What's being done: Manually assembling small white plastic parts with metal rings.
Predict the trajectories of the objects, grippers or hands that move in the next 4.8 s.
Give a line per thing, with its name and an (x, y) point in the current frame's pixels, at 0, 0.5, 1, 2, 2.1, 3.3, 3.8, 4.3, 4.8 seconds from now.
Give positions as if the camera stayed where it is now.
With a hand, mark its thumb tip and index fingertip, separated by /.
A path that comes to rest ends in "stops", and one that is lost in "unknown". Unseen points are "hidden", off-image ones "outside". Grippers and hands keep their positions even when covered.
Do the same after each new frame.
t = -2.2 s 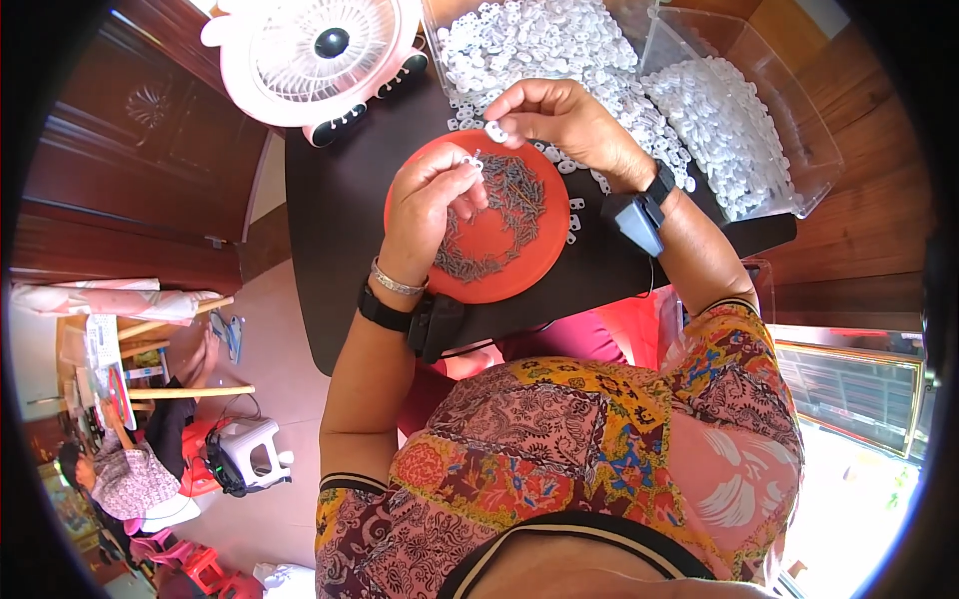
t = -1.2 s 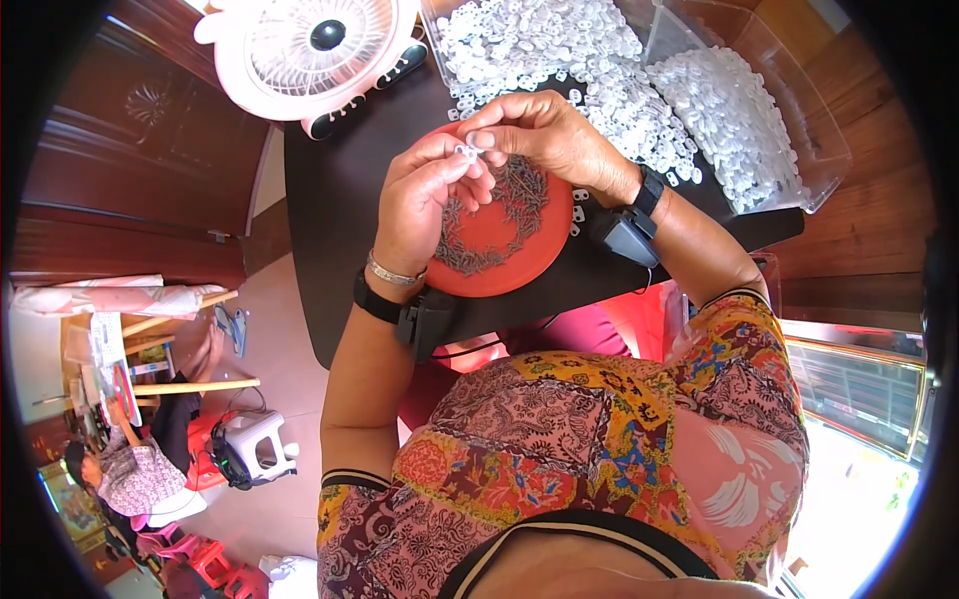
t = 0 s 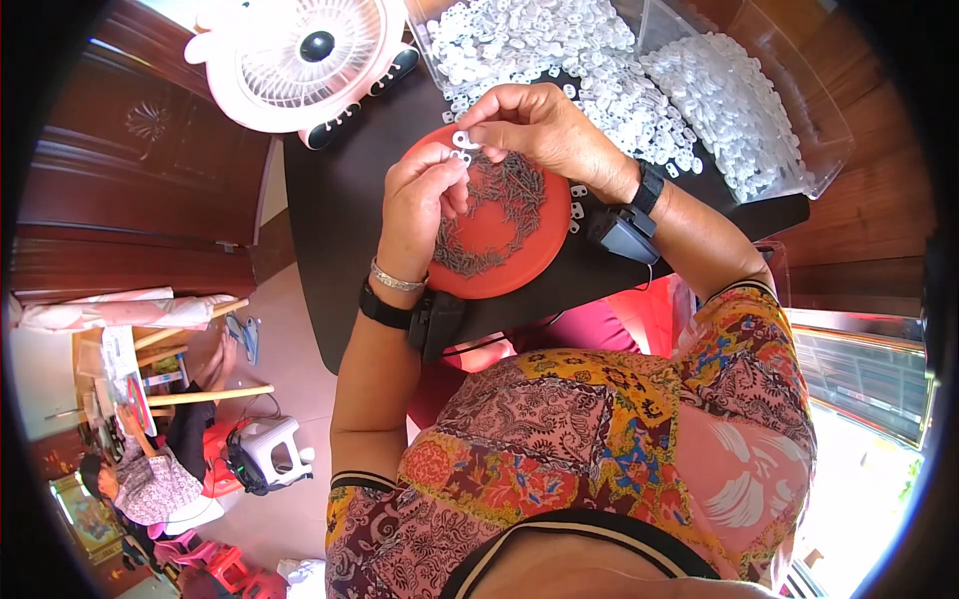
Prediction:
white plastic two-hole cover: (466, 141) (458, 148) (460, 154) (466, 159) stops
left hand: (455, 159)/(463, 182) (453, 160)/(465, 178) (445, 150)/(468, 170) (446, 159)/(464, 171) (443, 161)/(462, 170) (437, 159)/(457, 169) (445, 158)/(461, 176) (451, 154)/(470, 162) (449, 157)/(467, 178)
right hand: (475, 136)/(462, 132) (469, 149)/(457, 143) (470, 176)/(453, 150) (468, 180)/(452, 155) (470, 179)/(450, 155) (465, 187)/(449, 156) (466, 184)/(456, 156) (468, 180)/(456, 154) (466, 180)/(467, 158)

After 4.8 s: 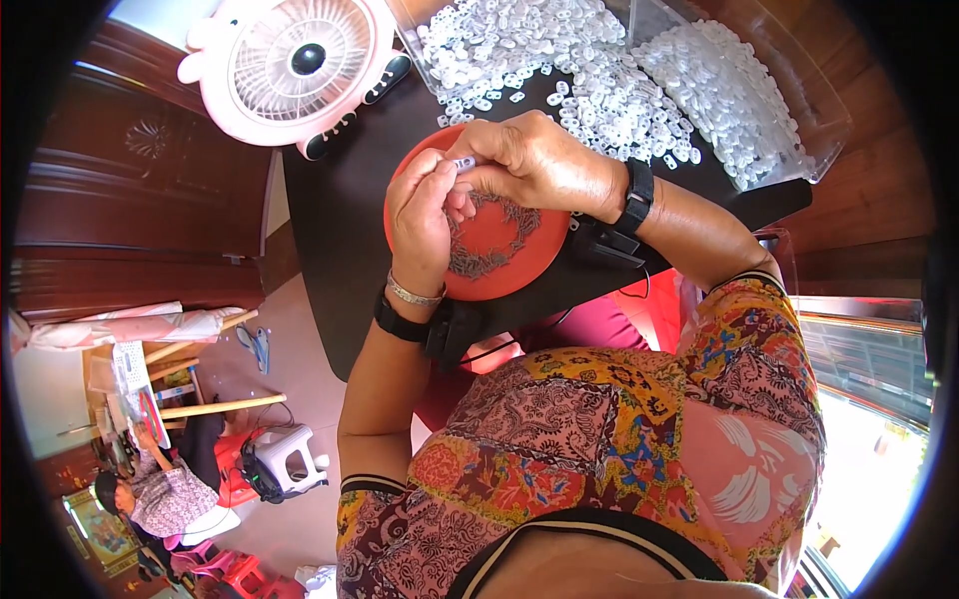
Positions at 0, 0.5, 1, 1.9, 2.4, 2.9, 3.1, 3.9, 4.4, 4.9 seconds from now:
small white plastic part: (465, 165) (456, 163) (455, 147) hidden hidden hidden hidden hidden hidden hidden
white plastic two-hole cover: (465, 162) (456, 160) (456, 144) hidden hidden hidden hidden hidden hidden hidden
small white plastic part: hidden hidden hidden (517, 94) (473, 115) (441, 144) (413, 143) (419, 139) (440, 146) (450, 152)
left hand: (446, 161)/(465, 180) (437, 156)/(455, 172) (424, 159)/(443, 177) (416, 144)/(429, 163) (436, 143)/(448, 159) (435, 147)/(451, 166) (410, 145)/(427, 162) (413, 142)/(433, 158) (437, 147)/(454, 164) (443, 152)/(461, 168)
right hand: (464, 183)/(464, 161) (463, 182)/(446, 155) (461, 165)/(456, 138) (527, 96)/(516, 86) (480, 117)/(476, 114) (456, 147)/(452, 143) (475, 186)/(468, 183) (478, 176)/(470, 168) (460, 117)/(446, 121) (454, 133)/(452, 145)

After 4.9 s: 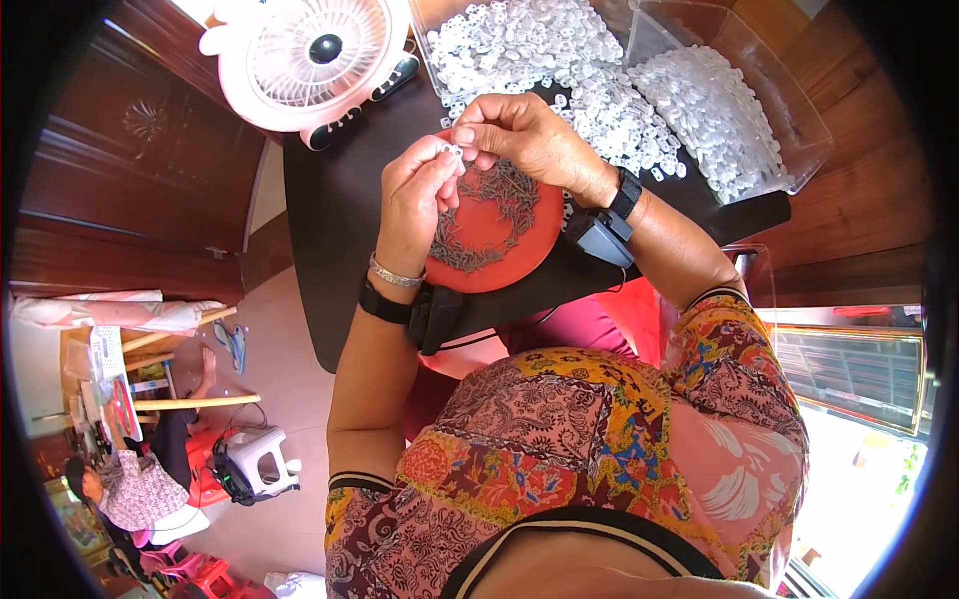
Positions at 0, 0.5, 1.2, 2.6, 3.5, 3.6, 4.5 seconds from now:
right hand: (460, 133)/(456, 145) (460, 135)/(458, 147) (458, 141)/(462, 152) (543, 103)/(546, 96) (469, 131)/(456, 129) (468, 134)/(457, 131) (460, 178)/(452, 149)

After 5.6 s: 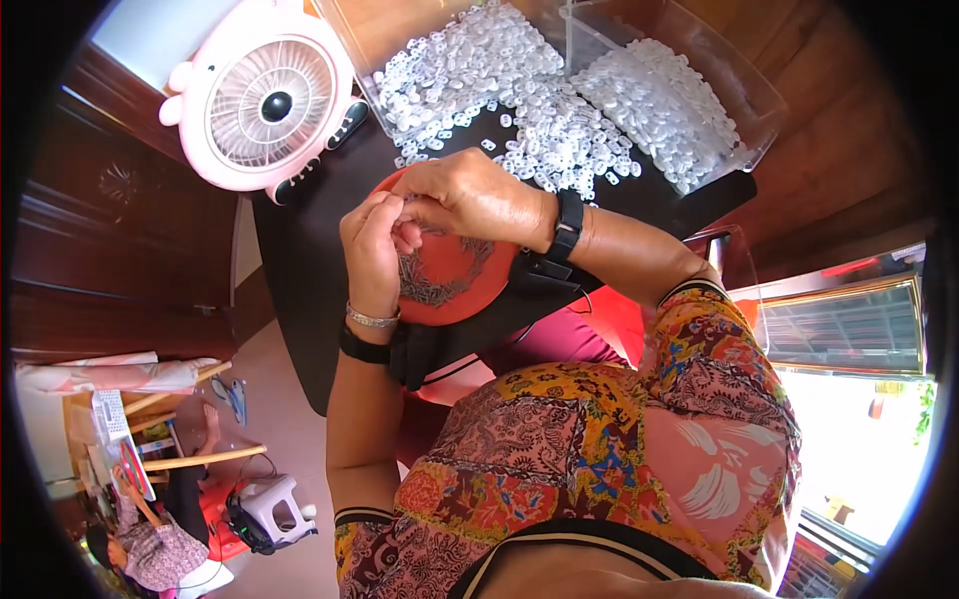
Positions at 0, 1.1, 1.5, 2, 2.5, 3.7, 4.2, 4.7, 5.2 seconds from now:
small white plastic part: hidden hidden hidden (427, 260) (425, 329) (413, 319) (419, 311) (421, 318) (428, 325)
small metal pin: hidden hidden hidden hidden hidden hidden (421, 282) (422, 301) (422, 316)
left hand: (387, 197)/(414, 210) (362, 259)/(391, 265) (411, 336)/(427, 334) (437, 316)/(454, 311) (420, 336)/(438, 343) (408, 322)/(421, 336) (414, 316)/(426, 330) (417, 324)/(431, 335) (423, 331)/(434, 345)
right hand: (410, 204)/(409, 191) (502, 107)/(499, 106) (486, 134)/(484, 127) (427, 242)/(418, 240) (438, 324)/(440, 326) (422, 265)/(422, 258) (424, 275)/(423, 271) (423, 284)/(420, 289) (424, 305)/(425, 311)

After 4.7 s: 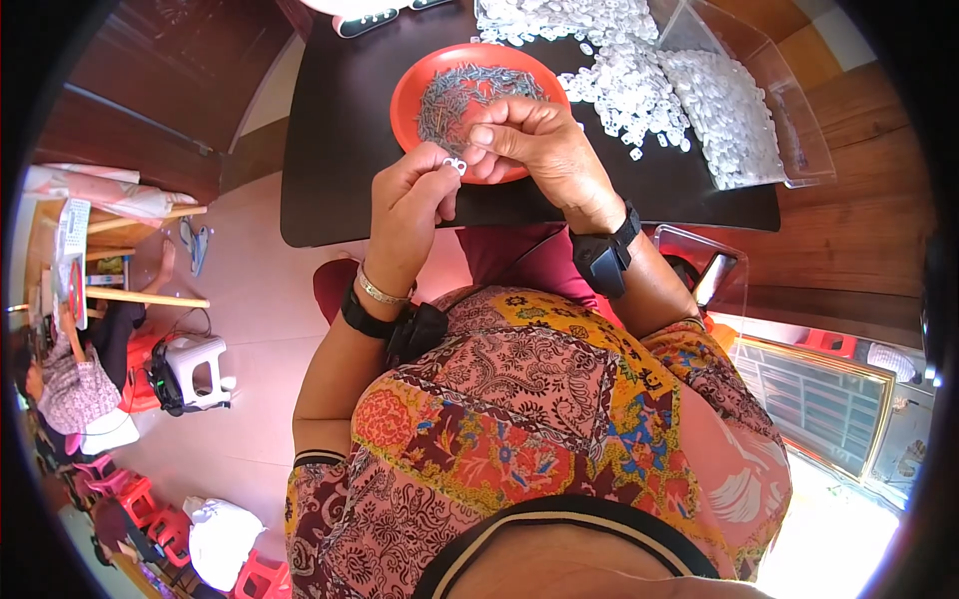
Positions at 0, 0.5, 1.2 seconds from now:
small white plastic part: (456, 165) (460, 173) (469, 183)
small metal pin: (466, 147) (459, 161) (461, 175)
left hand: (448, 168)/(456, 187) (453, 175)/(456, 197) (462, 183)/(450, 208)
right hand: (476, 129)/(468, 136) (468, 148)/(463, 158) (463, 166)/(471, 177)

